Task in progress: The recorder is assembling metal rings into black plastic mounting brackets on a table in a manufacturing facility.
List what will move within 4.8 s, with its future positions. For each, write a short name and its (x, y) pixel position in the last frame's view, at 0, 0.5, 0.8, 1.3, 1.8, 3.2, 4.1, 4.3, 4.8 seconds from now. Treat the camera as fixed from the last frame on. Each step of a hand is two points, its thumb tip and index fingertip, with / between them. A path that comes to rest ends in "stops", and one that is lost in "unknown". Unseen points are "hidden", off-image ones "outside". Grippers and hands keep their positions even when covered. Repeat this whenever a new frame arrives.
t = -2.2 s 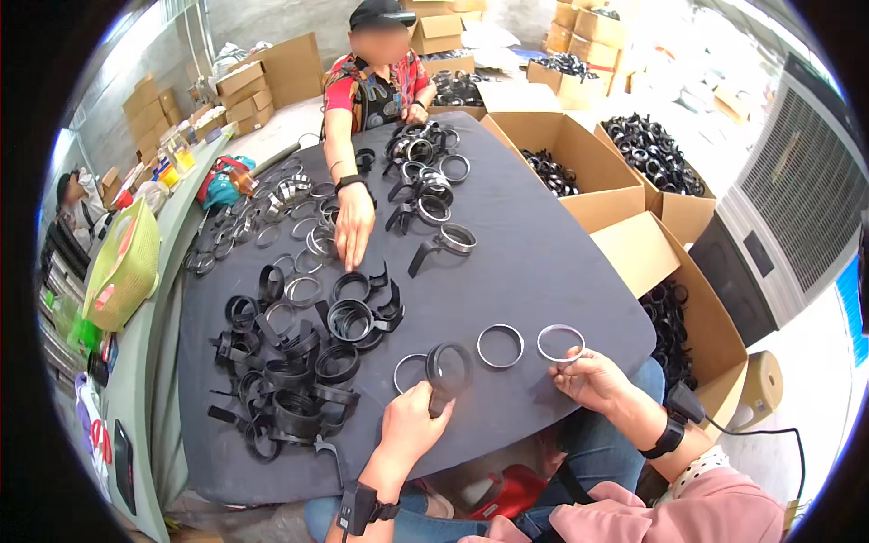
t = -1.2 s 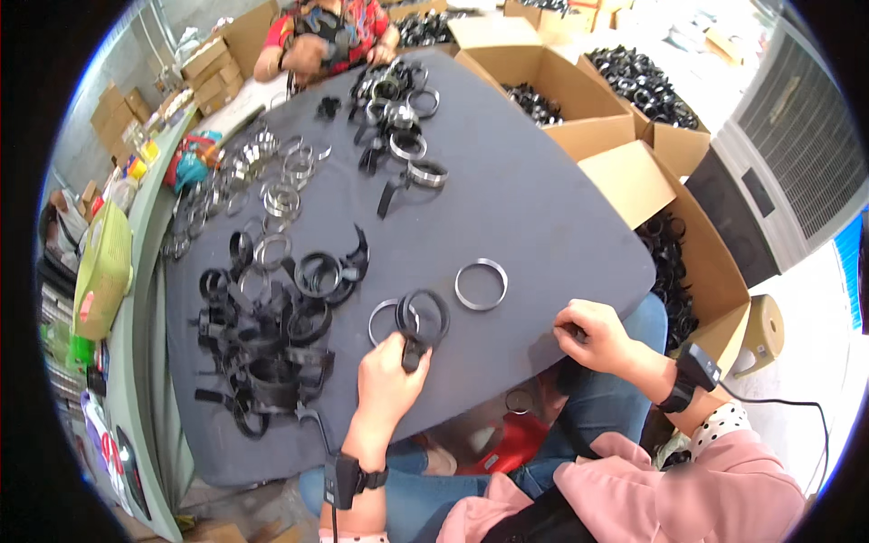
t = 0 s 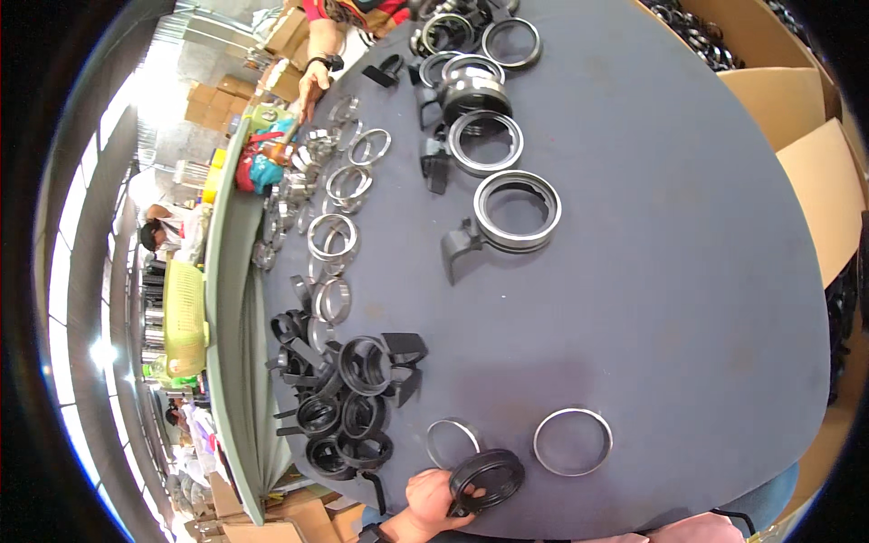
silver metal ring: hidden hidden (614, 497) (679, 467) (684, 485) (502, 506) (485, 478) (481, 480) (477, 488)
black plastic bracket: (485, 481) (509, 442) (504, 442) (493, 441) (494, 438) (500, 463) (495, 465) stops
left hand: (480, 501)/(472, 489) (504, 466)/(487, 457) (505, 455)/(486, 445) (489, 452)/(475, 446) (497, 451)/(482, 442) (499, 463)/(485, 450) (513, 467)/(506, 446) stops
right hand: (564, 425)/(569, 424) (534, 516)/(535, 510) (624, 514)/(617, 511) (679, 457)/(694, 423) (666, 490)/(702, 405) (523, 495)/(495, 464) (515, 471)/(493, 432) stops

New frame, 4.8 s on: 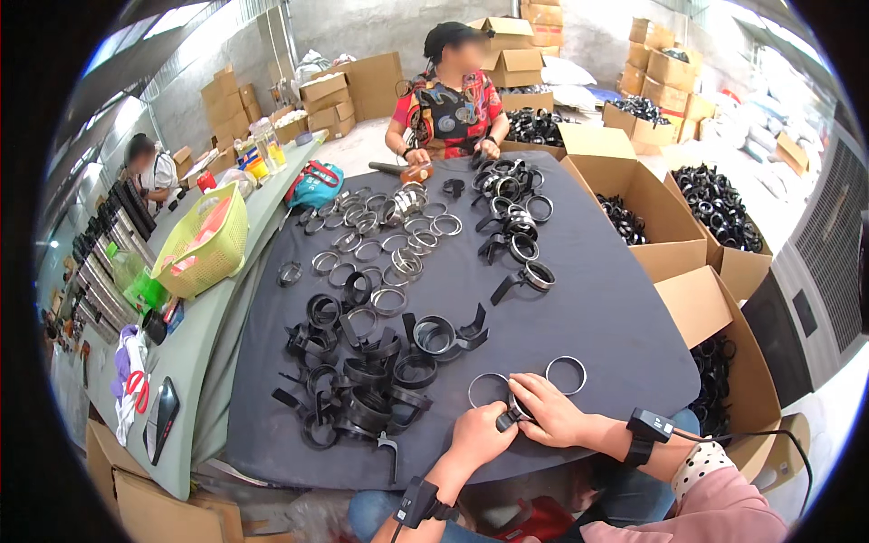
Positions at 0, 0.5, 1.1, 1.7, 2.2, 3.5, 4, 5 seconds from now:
silver metal ring: (520, 403) (568, 312) (555, 284) stops
black plastic bracket: (513, 410) (555, 312) (549, 282) stops
silver metal ring: (565, 375) (565, 375) (565, 375) (565, 375) (565, 374) (595, 368) (587, 394) (591, 395)
black plastic bracket: (434, 335) (434, 335) (437, 330) (482, 343) (494, 375) (536, 410) stops
left hand: (518, 423)/(507, 413) (506, 413)/(497, 389) (505, 407)/(496, 388) (500, 396)/(481, 371) (504, 405)/(490, 392) (527, 433)/(516, 418) (524, 434)/(508, 421) (522, 434)/(508, 420)
right hand: (524, 425)/(514, 382) (560, 325)/(568, 290) (478, 354)/(470, 328) (497, 401)/(487, 381) (560, 385)/(565, 348) (581, 399)/(628, 326) (582, 413)/(579, 369) (574, 413)/(591, 367)

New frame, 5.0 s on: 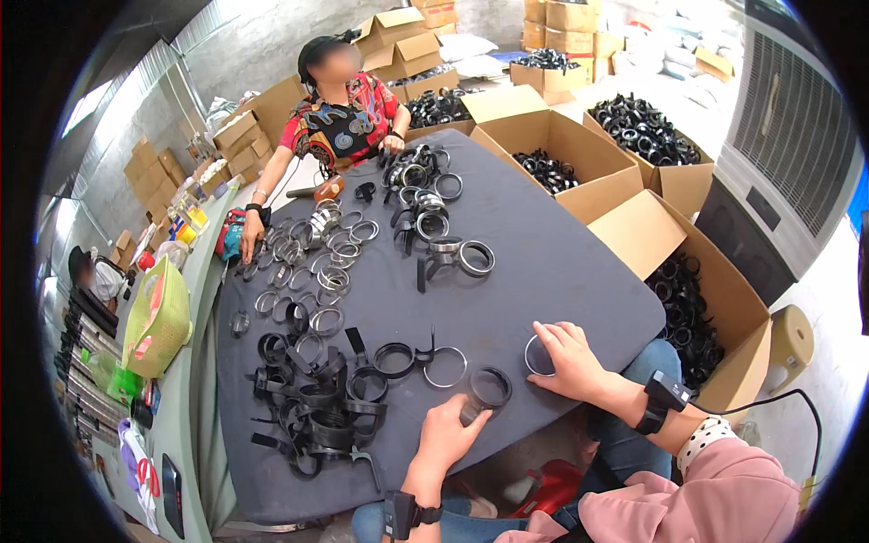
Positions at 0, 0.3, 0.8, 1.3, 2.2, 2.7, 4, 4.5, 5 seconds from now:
silver metal ring: (542, 356) (522, 365) (483, 386) (472, 389) (497, 295) stops
black plastic bracket: (489, 390) (486, 388) (475, 394) (470, 396) (491, 294) stops
silver metal ring: (444, 367) (444, 367) (444, 367) (444, 367) (444, 367) (444, 367) (489, 383) (483, 390) (482, 365)
black plastic bracket: (395, 360) (395, 360) (395, 360) (395, 360) (395, 360) (420, 374) (481, 390) (478, 397) (474, 373)
left hand: (487, 413)/(470, 402) (487, 412)/(471, 403) (494, 410)/(477, 408) (493, 416)/(478, 411) (472, 400)/(455, 401) (475, 393)/(463, 378) (497, 411)/(475, 405) (492, 411)/(476, 403) (483, 399)/(454, 370)
right hand: (535, 377)/(535, 328) (525, 372)/(502, 342) (492, 404)/(478, 361) (492, 417)/(470, 370) (454, 352)/(425, 324) (472, 390)/(461, 396) (500, 398)/(486, 352) (492, 411)/(469, 366) (497, 378)/(471, 342)

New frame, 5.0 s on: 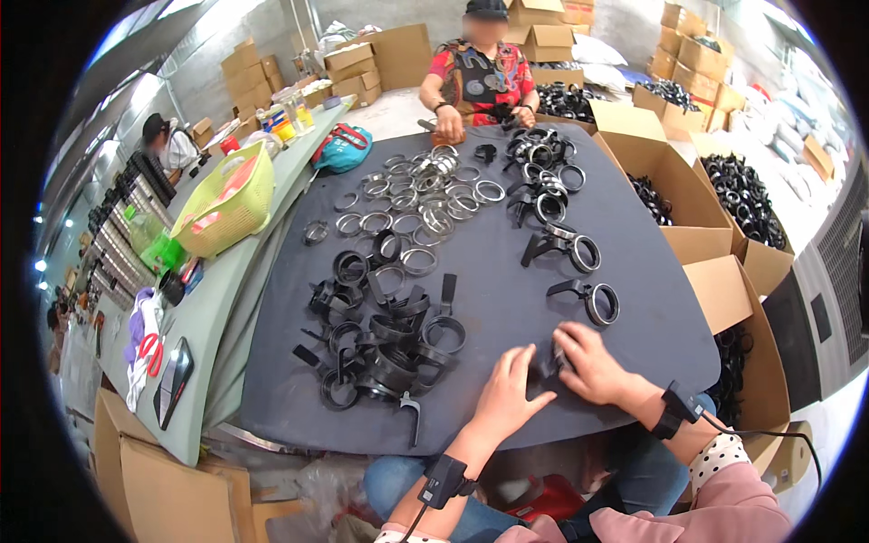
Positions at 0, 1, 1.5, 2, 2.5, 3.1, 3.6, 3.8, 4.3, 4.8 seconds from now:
silver metal ring: (561, 357) (588, 299) stops
black plastic bracket: (550, 362) (580, 301) stops
black plastic bracket: hidden (490, 360) (470, 352) (470, 352) (500, 352) (486, 379) (527, 415) (547, 410) (551, 395) (598, 384)
black plastic bracket: hidden (500, 341) (505, 323) stops
silver metal ring: hidden hidden hidden (423, 256) (591, 351) (574, 373) (583, 371) (594, 383) (595, 382) (616, 378)
silver metal ring: hidden hidden hidden hidden (591, 354) (570, 361) (555, 355) stops
left hand: (547, 390)/(533, 353) (517, 373)/(485, 330) (440, 346)/(439, 342) (475, 365)/(457, 348) (488, 359)/(475, 329) (468, 346)/(460, 349) (505, 370)/(493, 374) (515, 390)/(501, 390) (503, 414)/(500, 390) (547, 402)/(534, 400)
right hand: (565, 374)/(558, 332) (519, 355)/(508, 352) (500, 284)/(500, 288) (431, 261)/(428, 254) (614, 337)/(604, 336) (575, 386)/(586, 380) (606, 372)/(597, 358) (610, 380)/(605, 367) (592, 404)/(592, 369) (596, 403)/(636, 350)

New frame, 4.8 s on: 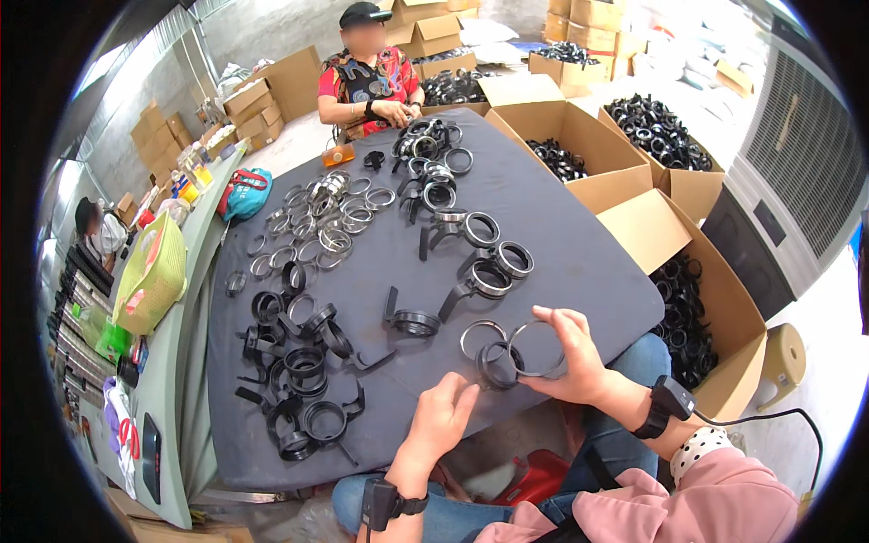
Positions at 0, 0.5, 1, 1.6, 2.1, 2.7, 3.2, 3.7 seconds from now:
black plastic bracket: (498, 364) (501, 369) (507, 368) (507, 367) (503, 365) (488, 369) (487, 370) (481, 368)
silver metal ring: (536, 349) (550, 351) (559, 333) (535, 356) (533, 354) (498, 378) (509, 385) (508, 388)
left hand: (476, 389)/(465, 390) (476, 384)/(470, 385) (471, 380)/(465, 382) (463, 375)/(458, 382) (457, 371)/(455, 380) (466, 373)/(462, 383) (476, 375)/(474, 383) (480, 375)/(477, 383)
right hand: (528, 377)/(544, 315) (540, 380)/(591, 329) (539, 370)/(586, 275) (540, 380)/(522, 330) (525, 372)/(519, 329) (500, 401)/(483, 354) (514, 407)/(496, 359) (508, 411)/(492, 359)

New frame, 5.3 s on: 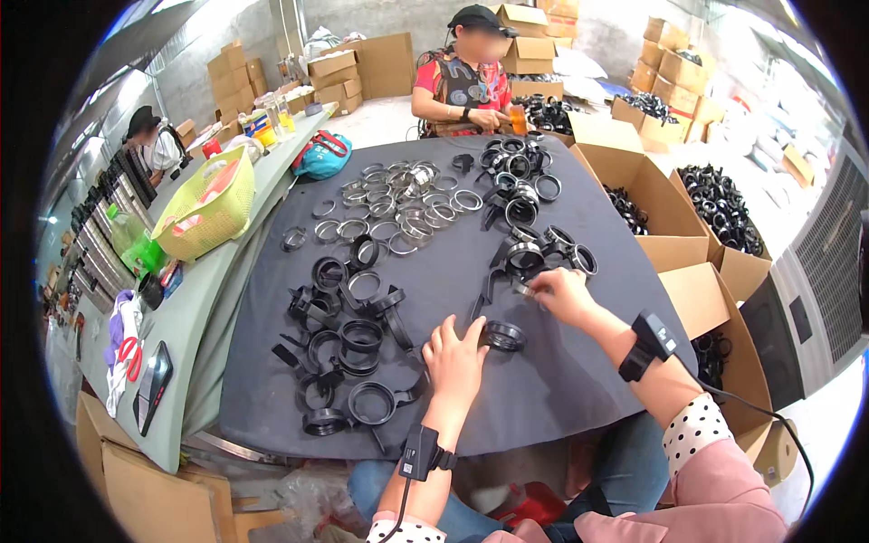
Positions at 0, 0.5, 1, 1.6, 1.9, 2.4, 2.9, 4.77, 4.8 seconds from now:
black plastic bracket: (500, 335) (511, 332) (529, 339) (538, 376) (537, 377) (530, 370) (548, 362) hidden hidden
silver metal ring: (525, 289) (556, 248) (575, 384) (576, 385) (561, 378) (536, 373) (555, 359) hidden hidden
black plastic bracket: (372, 402) (372, 402) (372, 402) (372, 402) (372, 402) (372, 402) (372, 402) (386, 381) (400, 378)
left hand: (480, 350)/(472, 323) (504, 353)/(484, 335) (506, 361)/(497, 367) (505, 366)/(497, 379) (504, 365)/(497, 379) (512, 367)/(509, 375) (534, 359)/(529, 370) (501, 414)/(483, 416) (504, 411)/(484, 415)
right hand: (538, 297)/(534, 290) (576, 240)/(569, 231) (592, 360)/(578, 355) (570, 400)/(575, 362) (568, 387)/(565, 357) (528, 391)/(536, 347) (547, 368)/(545, 339) (446, 386)/(443, 382) (458, 382)/(454, 378)

